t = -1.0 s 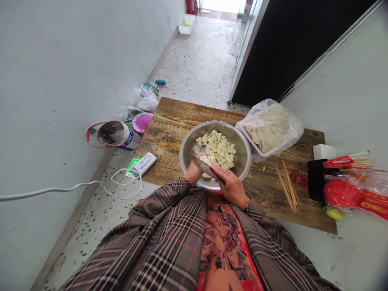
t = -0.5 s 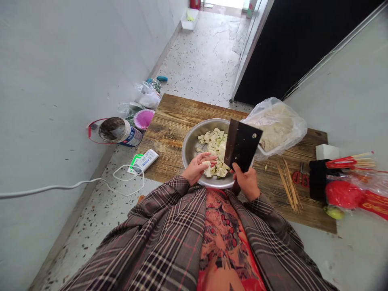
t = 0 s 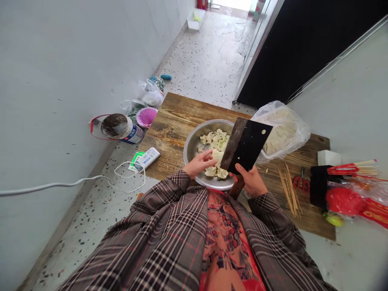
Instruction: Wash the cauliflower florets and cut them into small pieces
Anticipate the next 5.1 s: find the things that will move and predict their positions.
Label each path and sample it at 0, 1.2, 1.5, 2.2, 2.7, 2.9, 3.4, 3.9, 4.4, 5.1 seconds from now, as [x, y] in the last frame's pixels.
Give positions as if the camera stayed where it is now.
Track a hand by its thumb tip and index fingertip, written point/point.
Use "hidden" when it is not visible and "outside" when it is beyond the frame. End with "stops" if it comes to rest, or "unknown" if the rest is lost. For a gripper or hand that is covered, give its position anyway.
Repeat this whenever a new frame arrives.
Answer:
black cleaver: [244, 148] [231, 154] [226, 155] [220, 152] [232, 152] [222, 153] [245, 143] [246, 152] [245, 156] [230, 154]
cauliflower floret: [216, 156] [212, 150] [211, 150] [211, 153] [217, 155] [214, 155] [205, 152] hidden hidden hidden
cauliflower floret: hidden hidden hidden hidden hidden hidden hidden [212, 168] [211, 164] [213, 154]
left hand: [217, 162]/[219, 152] [215, 152]/[213, 145] [214, 152]/[212, 144] [216, 156]/[215, 147] [219, 157]/[220, 150] [222, 160]/[220, 152] [211, 156]/[211, 146] [213, 171]/[214, 167] [209, 164]/[209, 162] [218, 159]/[215, 151]
right hand: [235, 164]/[234, 167] [229, 172]/[229, 181] [229, 173]/[225, 171] [225, 170]/[221, 160] [230, 168]/[228, 174] [227, 170]/[223, 163] [238, 159]/[238, 166] [242, 163]/[239, 163] [240, 169]/[240, 173] [230, 171]/[231, 177]

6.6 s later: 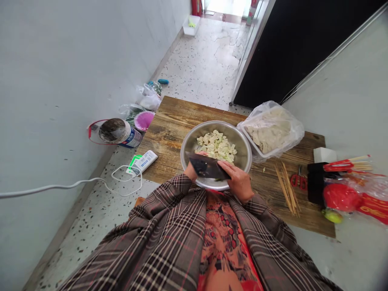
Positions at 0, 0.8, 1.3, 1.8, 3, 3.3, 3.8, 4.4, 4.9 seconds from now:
black cleaver: [207, 167] [233, 150] [207, 164] [209, 167] [222, 155] [221, 155] [219, 156] [220, 159] [219, 161]
cauliflower floret: hidden [213, 153] [212, 152] [212, 156] [210, 158] [209, 157] [208, 157] [209, 161] [209, 163]
right hand: [232, 176]/[218, 163] [234, 168]/[232, 172] [233, 180]/[220, 163] [228, 180]/[216, 162] [226, 172]/[225, 179] [225, 173]/[224, 180] [225, 175]/[220, 174] [223, 176]/[221, 181] [223, 177]/[223, 184]

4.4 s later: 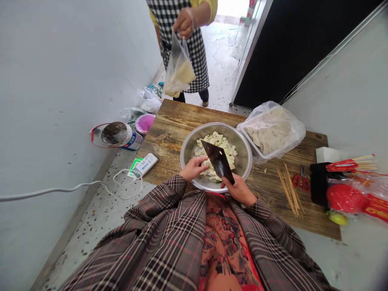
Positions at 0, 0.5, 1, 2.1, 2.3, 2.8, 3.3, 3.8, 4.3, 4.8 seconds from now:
black cleaver: [219, 161] [218, 163] [219, 165] [239, 151] [259, 151] [262, 161] [258, 159] [246, 159] [231, 162] [238, 157]
cauliflower floret: [208, 163] [208, 165] [210, 167] [200, 152] hidden hidden hidden hidden hidden hidden
cauliflower floret: hidden hidden hidden hidden hidden hidden [202, 156] [209, 155] [212, 165] [209, 156]
left hand: [212, 167]/[217, 161] [214, 169]/[217, 167] [216, 170]/[218, 168] [205, 159]/[203, 146] [203, 158]/[204, 150] [204, 166]/[206, 165] [202, 153]/[204, 153] [207, 151]/[210, 150] [221, 160]/[218, 162] [209, 153]/[207, 153]
right hand: [222, 179]/[221, 183] [223, 180]/[222, 186] [223, 180]/[224, 189] [234, 166]/[232, 172] [245, 164]/[241, 172] [248, 172]/[243, 177] [245, 172]/[239, 179] [237, 173]/[234, 180] [230, 178]/[228, 184] [232, 172]/[230, 175]

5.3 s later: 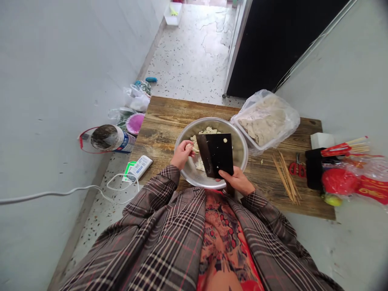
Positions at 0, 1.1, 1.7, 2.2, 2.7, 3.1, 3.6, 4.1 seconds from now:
black cleaver: [216, 154] [274, 170] [248, 155] [214, 162] [208, 164] [219, 159] [234, 150] [205, 170]
cauliflower floret: hidden [227, 163] [210, 159] [202, 157] [209, 155] [209, 160] [206, 162] [205, 159]
left hand: [197, 148]/[197, 144] [225, 165]/[228, 160] [208, 158]/[212, 149] [208, 164]/[205, 146] [213, 167]/[212, 150] [213, 167]/[213, 151] [211, 171]/[209, 154] [209, 167]/[208, 153]
right hand: [218, 171]/[219, 173] [262, 181]/[258, 182] [240, 173]/[236, 174] [223, 178]/[216, 166] [225, 181]/[214, 162] [223, 177]/[217, 164] [229, 169]/[225, 170] [224, 184]/[212, 168]

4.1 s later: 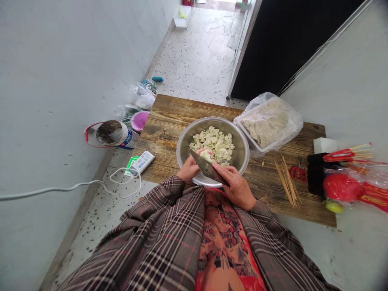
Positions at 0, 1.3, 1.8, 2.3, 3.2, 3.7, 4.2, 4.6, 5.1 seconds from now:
black cleaver: [206, 166] [224, 154] [229, 155] [198, 171] [228, 152] [214, 161] [213, 160] [210, 161] [210, 165]
left hand: [210, 164]/[210, 150] [210, 167]/[213, 153] [209, 166]/[213, 154] [209, 166]/[212, 156] [206, 163]/[207, 150] [207, 160]/[209, 153] [207, 160]/[211, 153] [208, 160]/[210, 156] [207, 163]/[210, 158]
right hand: [224, 181]/[213, 164] [222, 171]/[226, 183] [224, 171]/[228, 184] [221, 181]/[209, 167] [228, 169]/[228, 172] [222, 175]/[215, 169] [223, 176]/[216, 167] [222, 178]/[215, 166] [220, 177]/[212, 166]

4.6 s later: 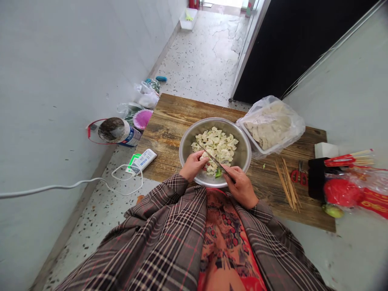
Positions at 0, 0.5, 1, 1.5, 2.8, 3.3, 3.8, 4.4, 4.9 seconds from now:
black cleaver: [214, 160] [214, 164] [209, 168] [209, 158] [200, 155] [204, 155] [211, 152] [255, 149] [247, 156]
right hand: [225, 177]/[218, 165] [222, 176]/[215, 165] [221, 179]/[212, 167] [219, 174]/[212, 164] [212, 167]/[205, 155] [211, 167]/[206, 158] [214, 164]/[212, 160] [242, 159]/[241, 168] [237, 164]/[235, 172]

